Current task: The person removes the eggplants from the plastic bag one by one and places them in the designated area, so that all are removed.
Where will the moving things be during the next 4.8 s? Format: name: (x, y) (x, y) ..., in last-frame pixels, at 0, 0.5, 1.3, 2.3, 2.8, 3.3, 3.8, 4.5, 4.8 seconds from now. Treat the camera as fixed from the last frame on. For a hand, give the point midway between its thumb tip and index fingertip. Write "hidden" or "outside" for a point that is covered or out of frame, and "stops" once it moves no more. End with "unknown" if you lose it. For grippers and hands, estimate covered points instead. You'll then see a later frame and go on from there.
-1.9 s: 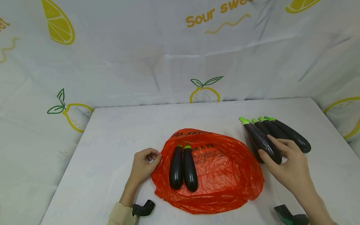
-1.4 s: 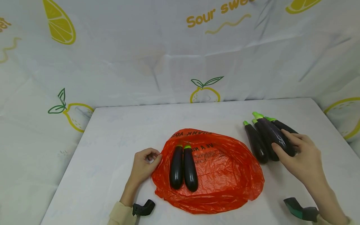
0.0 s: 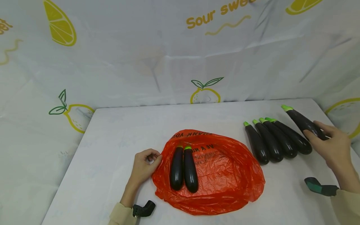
dark purple eggplant with green stem: (304, 124) (304, 128) (303, 130) (303, 132) stops
right hand: (319, 127) (319, 132) (321, 134) (320, 136) (323, 134) (306, 131) (282, 134) (254, 144) (243, 149)

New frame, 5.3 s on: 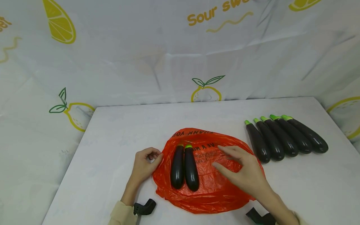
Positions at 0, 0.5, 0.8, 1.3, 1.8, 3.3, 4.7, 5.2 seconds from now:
dark purple eggplant with green stem: (191, 168) (191, 168) (191, 168) (191, 168) (193, 166) (208, 168) (237, 163) (250, 167)
right hand: (219, 157) (198, 169) (194, 171) (193, 173) (196, 172) (211, 176) (243, 174) (256, 179)

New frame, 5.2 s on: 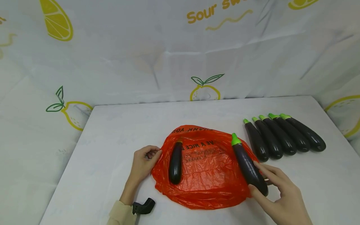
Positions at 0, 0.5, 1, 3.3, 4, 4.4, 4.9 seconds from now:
dark purple eggplant with green stem: (249, 166) (263, 171) (273, 177) (288, 187) stops
right hand: (255, 177) (269, 185) (280, 190) (298, 200) (299, 193) (297, 188) (283, 180)

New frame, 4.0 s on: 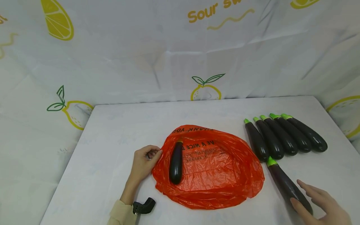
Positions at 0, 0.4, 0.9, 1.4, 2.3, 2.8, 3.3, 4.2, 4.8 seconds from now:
right hand: (300, 194) (298, 189) (284, 181) (268, 174) (237, 164) (217, 164) (208, 164) (183, 162) (179, 162)

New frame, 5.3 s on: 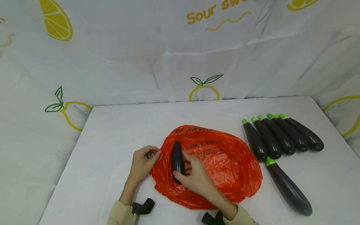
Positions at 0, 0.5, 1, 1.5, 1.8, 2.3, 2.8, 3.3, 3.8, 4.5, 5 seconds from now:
dark purple eggplant with green stem: (178, 162) (182, 160) (190, 161) (196, 162) (199, 163) (201, 163) (206, 163) (210, 162) (217, 161) (231, 158) (244, 158)
right hand: (182, 161) (186, 163) (193, 166) (200, 168) (202, 169) (205, 171) (211, 172) (217, 172) (225, 170) (241, 169) (254, 169)

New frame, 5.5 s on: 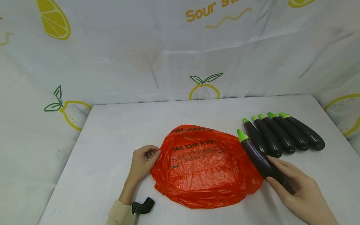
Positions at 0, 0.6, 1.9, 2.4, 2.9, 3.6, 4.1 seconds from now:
dark purple eggplant with green stem: (260, 158) (286, 164) (317, 186) (312, 185) (310, 183) (309, 183) hidden
right hand: (270, 170) (297, 171) (329, 190) (326, 192) (324, 191) (324, 188) unknown

